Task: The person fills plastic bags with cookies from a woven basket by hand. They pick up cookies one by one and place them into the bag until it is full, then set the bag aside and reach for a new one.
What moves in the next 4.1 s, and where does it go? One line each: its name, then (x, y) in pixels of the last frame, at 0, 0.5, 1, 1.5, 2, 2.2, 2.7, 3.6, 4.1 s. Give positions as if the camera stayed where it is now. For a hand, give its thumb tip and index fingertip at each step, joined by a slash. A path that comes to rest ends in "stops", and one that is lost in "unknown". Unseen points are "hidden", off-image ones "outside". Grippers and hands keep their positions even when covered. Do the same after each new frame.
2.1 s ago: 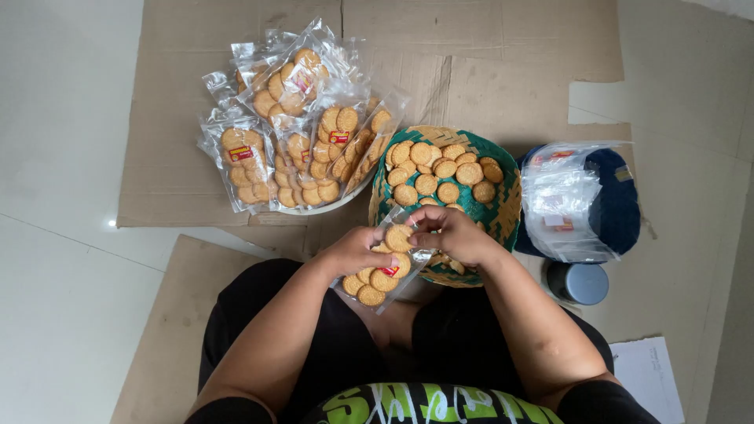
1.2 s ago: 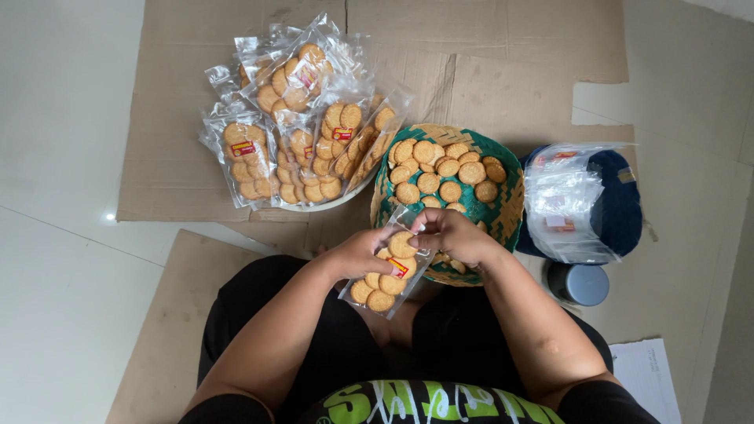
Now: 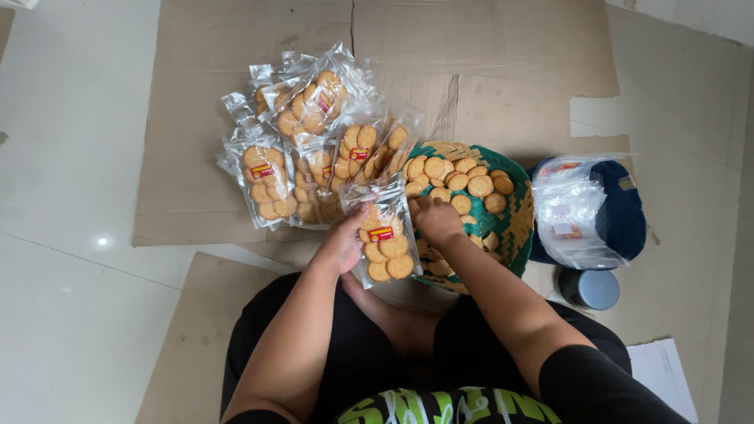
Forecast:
clear plastic cookie bag with red label: (383, 233) (393, 251) (400, 261) (393, 261) (393, 265) (394, 265) (393, 272) (365, 224) (397, 252)
round golden cookie: hidden (457, 218) (437, 223) (433, 238) (435, 249) (431, 253) (437, 240) hidden hidden
left hand: (366, 204)/(376, 202) (410, 244)/(410, 230) (415, 260)/(422, 242) (409, 264)/(413, 243) (409, 268)/(411, 249) (411, 273)/(416, 250) (412, 267)/(417, 249) (362, 208)/(360, 198) (408, 251)/(406, 219)
right hand: (420, 212)/(416, 206) (453, 223)/(458, 209) (437, 225)/(442, 204) (434, 241)/(436, 233) (434, 259)/(433, 249) (433, 261)/(433, 248) (440, 248)/(437, 233) (439, 223)/(439, 210) (447, 228)/(446, 224)

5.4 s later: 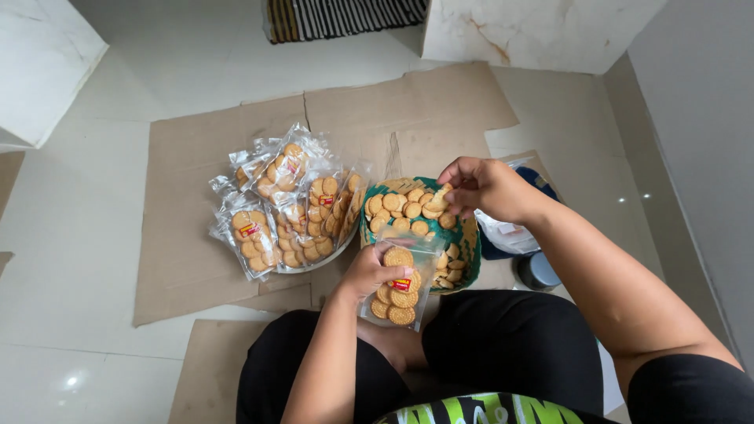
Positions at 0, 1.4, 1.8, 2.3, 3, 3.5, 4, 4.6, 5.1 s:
clear plastic cookie bag with red label: (399, 280) (385, 275) (384, 277) (392, 290) (398, 285) (393, 283) (391, 278) (388, 277) (401, 281)
round golden cookie: (439, 198) (415, 235) (413, 263) (419, 272) (422, 270) (416, 266) (413, 266) hidden hidden
left hand: (411, 278)/(411, 247) (399, 276)/(397, 255) (397, 280)/(398, 261) (408, 287)/(414, 255) (407, 285)/(414, 255) (405, 281)/(409, 253) (406, 277)/(408, 254) (395, 252)/(395, 252) (398, 249)/(395, 250)
right hand: (450, 197)/(442, 185) (418, 240)/(416, 227) (424, 262)/(418, 259) (422, 271)/(420, 269) (426, 270)/(424, 266) (419, 260)/(417, 252) (415, 257)/(414, 252) (396, 250)/(396, 245) (395, 247)/(401, 248)

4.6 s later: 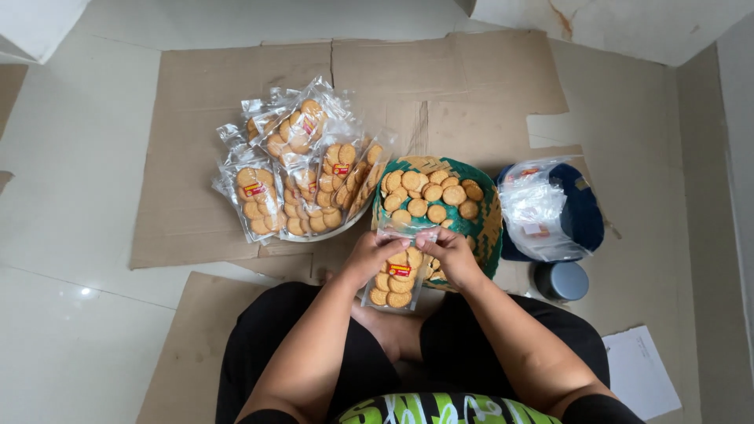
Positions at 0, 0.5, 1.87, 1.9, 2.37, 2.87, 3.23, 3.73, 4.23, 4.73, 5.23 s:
clear plastic cookie bag with red label: (397, 270) (410, 276) (349, 235) (348, 235) (349, 231) (350, 234) (354, 232) (373, 240) (378, 240) (392, 267) (394, 277)
left hand: (409, 246)/(409, 245) (413, 243)/(409, 242) (318, 200)/(316, 213) (315, 199)/(315, 213) (311, 196)/(313, 212) (314, 198)/(317, 212) (319, 195)/(319, 211) (342, 207)/(329, 200) (351, 201)/(348, 210) (381, 227)/(376, 230) (387, 237)/(388, 241)
right hand: (411, 244)/(412, 237) (410, 240)/(416, 242) (440, 265)/(443, 259) (440, 264)/(444, 260) (416, 262)/(412, 251) (407, 278)/(405, 246) (420, 273)/(417, 270) outside unknown

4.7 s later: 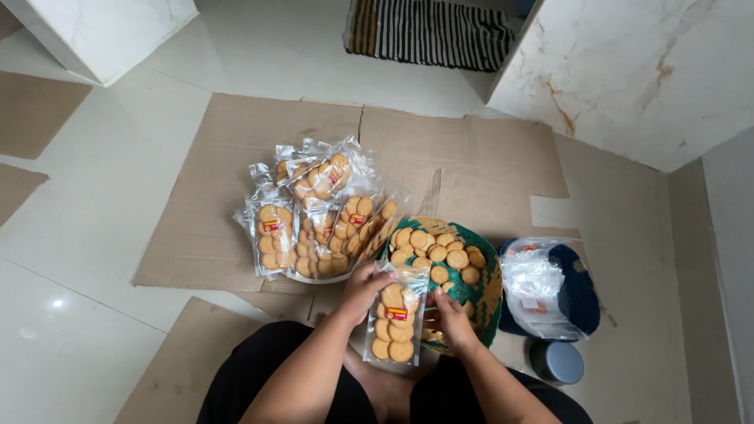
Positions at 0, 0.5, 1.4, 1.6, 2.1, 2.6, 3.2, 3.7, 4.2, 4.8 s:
clear plastic cookie bag with red label: (396, 314) (397, 325) (419, 323) stops
left hand: (390, 274)/(386, 277) (394, 285)/(394, 289) (408, 291)/(401, 292) stops
right hand: (440, 289)/(422, 298) (422, 292)/(414, 303) (432, 283)/(432, 294) stops

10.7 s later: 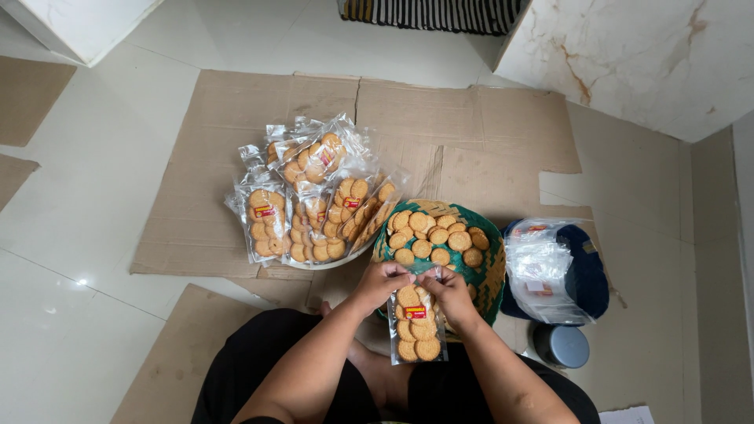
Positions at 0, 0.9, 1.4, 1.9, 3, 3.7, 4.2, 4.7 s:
right hand: (415, 279)/(418, 280) (415, 276)/(420, 280) (429, 265)/(432, 274) (423, 266)/(426, 275) (429, 263)/(427, 271) (414, 273)/(419, 277) (412, 276)/(416, 280) (425, 269)/(421, 274)

